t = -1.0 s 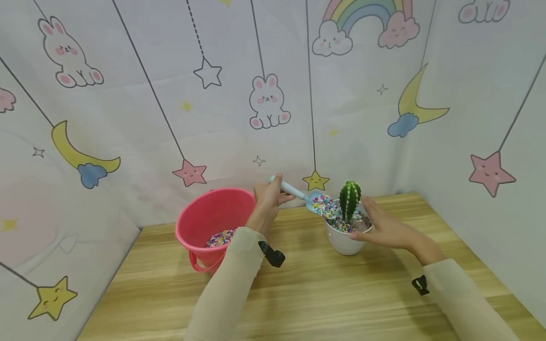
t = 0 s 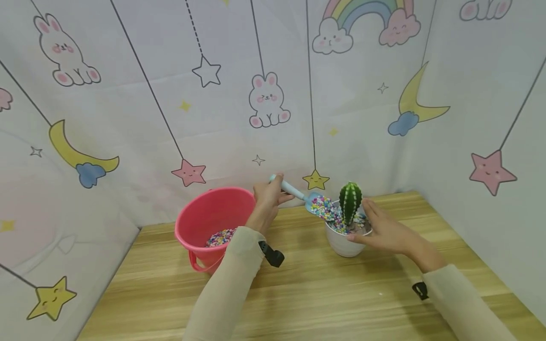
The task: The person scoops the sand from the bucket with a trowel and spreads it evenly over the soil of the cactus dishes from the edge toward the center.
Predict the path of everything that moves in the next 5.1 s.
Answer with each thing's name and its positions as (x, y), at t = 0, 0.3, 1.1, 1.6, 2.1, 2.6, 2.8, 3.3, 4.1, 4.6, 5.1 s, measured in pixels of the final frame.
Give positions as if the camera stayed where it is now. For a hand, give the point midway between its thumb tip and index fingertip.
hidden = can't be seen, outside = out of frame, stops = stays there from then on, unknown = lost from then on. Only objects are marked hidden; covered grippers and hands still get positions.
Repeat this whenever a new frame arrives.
left hand: (278, 177) (278, 176) (278, 176) (278, 175) (277, 173) (278, 172) (278, 171) (276, 170) (282, 165) (290, 166) (298, 169)

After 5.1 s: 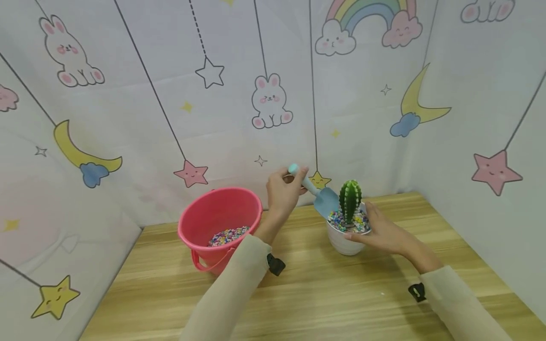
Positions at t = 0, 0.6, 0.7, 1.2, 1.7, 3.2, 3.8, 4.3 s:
light blue trowel: (317, 193) (313, 188) (309, 185) (274, 172) (230, 175) (230, 202) (234, 214) (235, 221)
left hand: (301, 170) (297, 166) (291, 163) (250, 146) (218, 145) (225, 179) (228, 191) (231, 197)
right hand: (348, 215) (350, 214) (352, 212) (357, 182) (306, 185) (237, 213) (239, 214) (239, 217)

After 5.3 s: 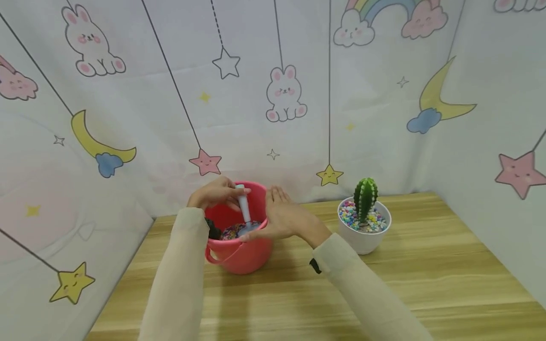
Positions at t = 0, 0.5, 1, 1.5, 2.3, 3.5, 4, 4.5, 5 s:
light blue trowel: (247, 220) (244, 220) (242, 217) (240, 207) (238, 204) (222, 188) (217, 189) (217, 193) (217, 198)
left hand: (244, 195) (241, 193) (238, 189) (233, 179) (229, 178) (201, 168) (189, 170) (184, 174) (180, 180)

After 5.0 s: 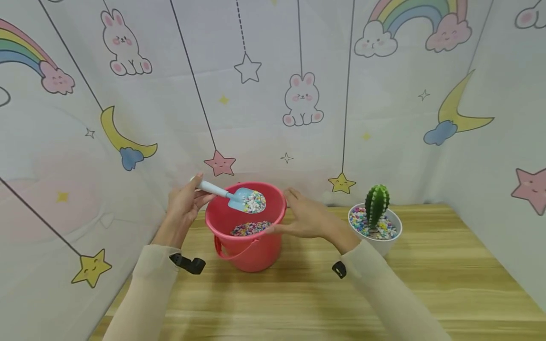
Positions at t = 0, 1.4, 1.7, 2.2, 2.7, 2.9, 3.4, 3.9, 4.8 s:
light blue trowel: (232, 196) (267, 200) (279, 202) (298, 201) (313, 199) (316, 197) (326, 194) (330, 194) (331, 195)
left hand: (198, 177) (235, 179) (246, 180) (265, 180) (281, 177) (285, 176) (295, 174) (299, 173) (302, 172)
right hand: (268, 209) (382, 202) (397, 205) (400, 210) (393, 216) (389, 218) (377, 220) stops

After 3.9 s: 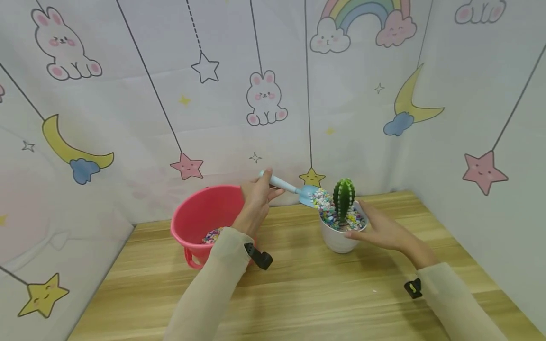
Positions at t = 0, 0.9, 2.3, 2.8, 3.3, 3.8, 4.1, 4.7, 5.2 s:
light blue trowel: (299, 191) (300, 193) (299, 197) (298, 194) (299, 193) (305, 196) (307, 197) (291, 187) (255, 176)
left hand: (267, 172) (270, 172) (272, 174) (275, 168) (276, 167) (287, 167) (292, 168) (269, 156) (230, 142)
right hand: (344, 213) (344, 214) (344, 215) (343, 218) (342, 219) (342, 219) (342, 219) (347, 199) (335, 189)

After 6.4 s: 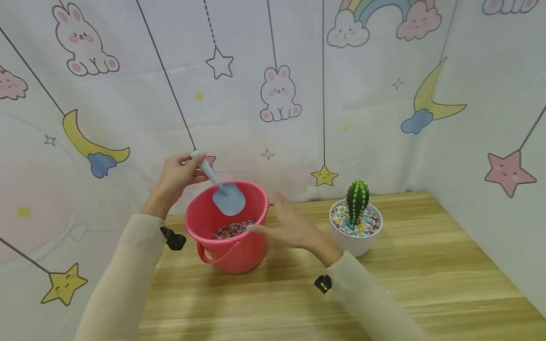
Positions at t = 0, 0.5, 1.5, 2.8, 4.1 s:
light blue trowel: (219, 187) (225, 197) (230, 216) (232, 227) (229, 216)
left hand: (204, 157) (211, 165) (227, 188) (230, 199) (218, 189)

